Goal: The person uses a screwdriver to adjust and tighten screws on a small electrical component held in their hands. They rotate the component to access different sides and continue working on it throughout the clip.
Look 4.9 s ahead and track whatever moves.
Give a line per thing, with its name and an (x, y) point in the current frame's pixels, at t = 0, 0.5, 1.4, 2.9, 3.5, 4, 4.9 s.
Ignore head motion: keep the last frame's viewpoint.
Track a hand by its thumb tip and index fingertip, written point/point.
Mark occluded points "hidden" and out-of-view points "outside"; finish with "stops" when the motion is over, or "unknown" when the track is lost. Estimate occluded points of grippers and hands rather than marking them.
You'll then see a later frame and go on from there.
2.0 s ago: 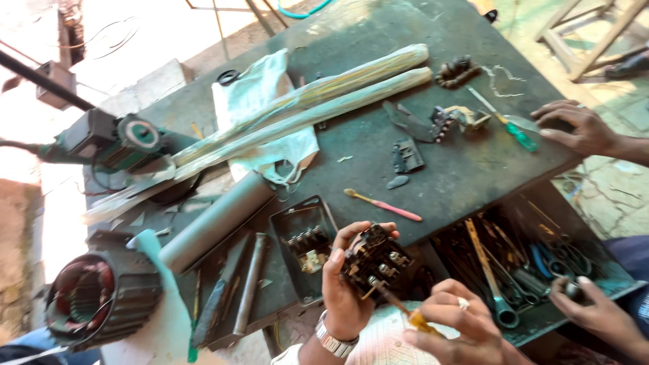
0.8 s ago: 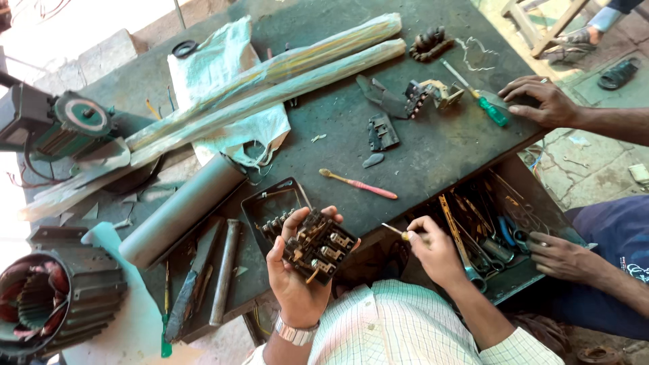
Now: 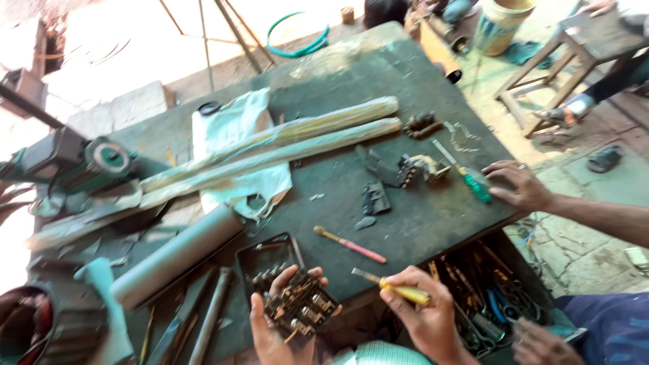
black electrical contactor: (301, 306) (310, 305) (302, 320) (297, 321) (294, 321) (299, 320) (303, 322)
yellow-handled screwdriver: (393, 288) (400, 315) (369, 336) (370, 332) (364, 332) (366, 337) (357, 322)
left hand: (250, 300)/(292, 271) (264, 290)/(305, 266) (252, 310)/(292, 278) (248, 318)/(287, 283) (249, 315)/(288, 280) (260, 314)/(293, 280) (268, 315)/(302, 281)
right hand: (385, 295)/(389, 288) (403, 324)/(395, 303) (363, 347)/(362, 324) (368, 345)/(367, 317) (363, 343)/(362, 323) (363, 344)/(364, 328) (356, 327)/(353, 319)

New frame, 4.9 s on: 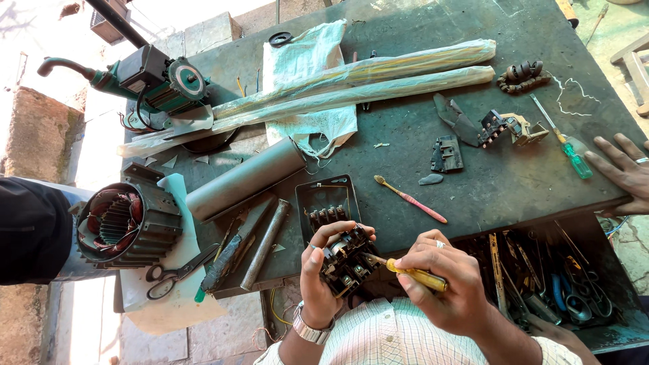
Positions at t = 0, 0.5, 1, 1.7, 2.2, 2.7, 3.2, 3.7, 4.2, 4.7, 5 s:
black electrical contactor: (349, 262) (362, 264) (364, 267) (347, 251) (355, 253) (356, 251) (365, 252) (370, 261) (370, 266) (368, 269) (374, 268)
yellow-handled screwdriver: (405, 271) (415, 250) (414, 235) (434, 259) (445, 246) (452, 245) (462, 226) (444, 250) (435, 269) (429, 272) (419, 270)
left hand: (317, 249)/(351, 224) (335, 236)/(377, 228) (340, 228)/(384, 233) (315, 218)/(355, 215) (326, 219)/(366, 215) (329, 222)/(367, 212) (327, 223)/(374, 210) (326, 220)/(383, 213) (325, 224)/(384, 215) (334, 240)/(384, 220) (343, 244)/(385, 221)
right hand: (403, 275)/(400, 267) (416, 259)/(411, 251) (415, 214)/(417, 223) (430, 264)/(428, 249) (446, 253)/(441, 237) (449, 246)/(451, 233) (461, 227)/(483, 200) (445, 256)/(493, 230) (431, 271)/(467, 245) (420, 278)/(456, 243) (408, 277)/(443, 249)

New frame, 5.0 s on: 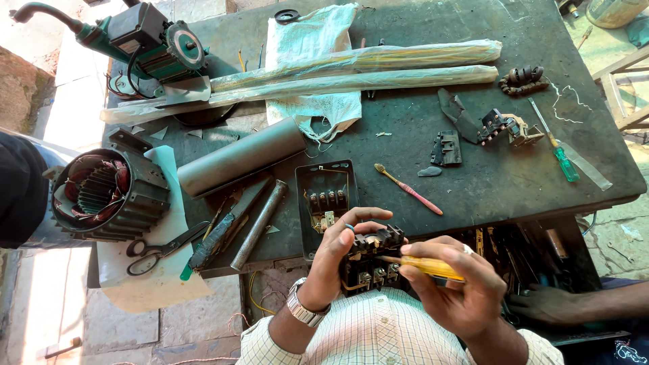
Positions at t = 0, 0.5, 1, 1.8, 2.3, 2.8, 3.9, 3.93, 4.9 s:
black electrical contactor: (373, 260) (376, 262) (372, 261) (370, 258) (375, 260) (369, 254) (345, 249) (343, 249) (358, 251)
yellow-handled screwdriver: (422, 265) (416, 265) (444, 255) (410, 278) (417, 263) (447, 242) (434, 256) (435, 257) (422, 314)
left hand: (347, 232)/(385, 214) (359, 239)/(389, 216) (350, 239)/(387, 214) (351, 240)/(378, 209) (364, 254)/(382, 209) (355, 248)/(370, 204) (305, 212)/(357, 202) (304, 213)/(357, 202) (319, 225)/(371, 213)
right hand: (407, 271)/(452, 244) (394, 270)/(417, 240) (430, 258)/(469, 222) (390, 285)/(421, 271) (399, 261)/(426, 242) (439, 236)/(468, 207) (437, 248)/(431, 244) (438, 249)/(434, 245) (404, 316)/(421, 298)

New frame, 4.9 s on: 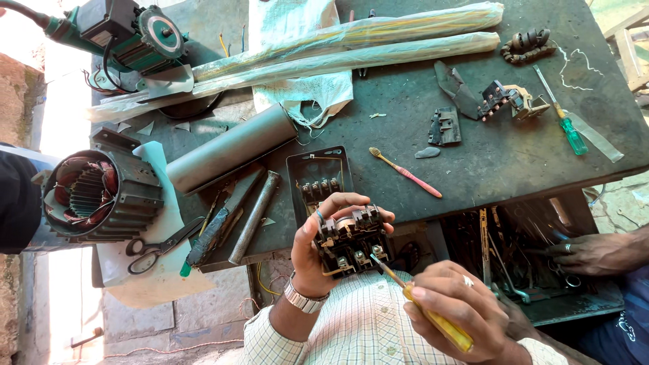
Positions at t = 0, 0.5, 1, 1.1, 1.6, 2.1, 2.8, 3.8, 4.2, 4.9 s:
black electrical contactor: (352, 241) (354, 246) (360, 249) (361, 250) (363, 256) (365, 277) (372, 238) (375, 247) (383, 235) (381, 236)
yellow-handled screwdriver: (421, 302) (415, 296) (425, 302) (420, 300) (424, 290) (496, 286) (490, 251) (466, 240) (475, 295) (432, 299)
left hand: (308, 218)/(364, 199) (312, 232)/(366, 203) (330, 251)/(368, 209) (329, 257)/(367, 211) (341, 277)/(371, 220) (356, 329)/(375, 248) (328, 227)/(365, 184) (331, 210)/(385, 197) (379, 246)/(381, 190) (394, 253)/(365, 188)
right hand: (403, 304)/(418, 287) (398, 295)/(408, 278) (407, 294)/(417, 281) (402, 294)/(412, 281) (410, 287)/(420, 274) (494, 277)/(499, 273) (480, 251)/(489, 240) (457, 241)/(460, 230) (480, 305)/(477, 281) (424, 299)/(424, 290)

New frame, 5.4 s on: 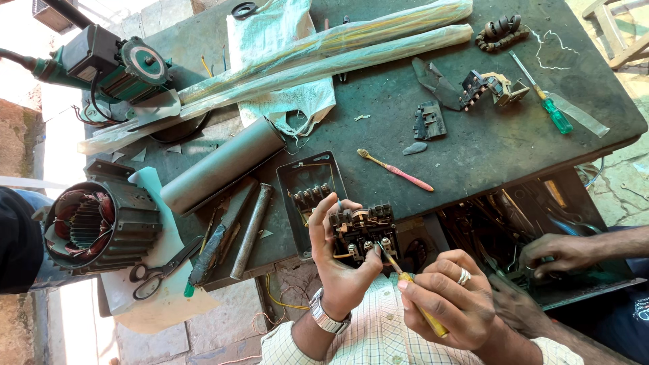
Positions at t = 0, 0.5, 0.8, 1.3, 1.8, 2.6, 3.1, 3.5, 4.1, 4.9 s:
black electrical contactor: (364, 235) (365, 241) (369, 240) (367, 239) (368, 239) (368, 240) (371, 235) (373, 237) (371, 236) (383, 242)
yellow-handled screwdriver: (414, 291) (430, 284) (441, 281) (427, 290) (431, 290) (429, 285) (423, 279) (424, 280) (429, 286) (441, 245)
left hand: (376, 251)/(335, 194) (377, 257)/(331, 196) (386, 272)/(328, 196) (380, 259)/(340, 201) (382, 258)/(349, 214) (383, 260)/(351, 219) (370, 242)/(345, 222) (373, 240)/(347, 230) (370, 239)/(344, 228) (376, 234)/(369, 214)
right hand: (405, 292)/(402, 282) (425, 295)/(419, 276) (445, 300)/(432, 280) (418, 297)/(419, 279) (421, 295)/(423, 277) (419, 292)/(423, 273) (416, 285)/(418, 270) (411, 280)/(417, 265) (425, 286)/(425, 277) (440, 254)/(436, 239)

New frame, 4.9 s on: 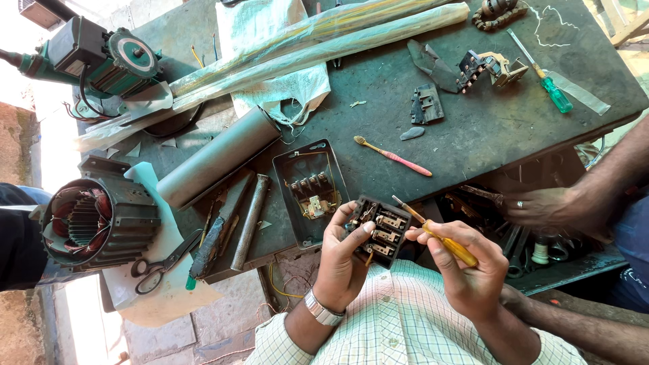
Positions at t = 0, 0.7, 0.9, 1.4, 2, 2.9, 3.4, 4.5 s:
black electrical contactor: (378, 231) (378, 239) (380, 240) (380, 241) (379, 242) (377, 240) (363, 231) (407, 165)
yellow-handled screwdriver: (436, 232) (425, 269) (423, 268) (424, 268) (421, 267) (426, 267) (492, 242) (538, 245)
left hand: (370, 223)/(362, 203) (371, 234)/(372, 220) (375, 235)/(372, 218) (375, 237)/(372, 220) (375, 239)/(369, 224) (373, 238)/(366, 225) (362, 244)/(341, 228) (399, 179)/(410, 164)
right hand: (435, 242)/(431, 226) (420, 270)/(415, 256) (419, 268)/(412, 254) (419, 269)/(414, 254) (416, 265)/(411, 254) (421, 265)/(417, 254) (489, 247)/(493, 238) (534, 251)/(533, 246)

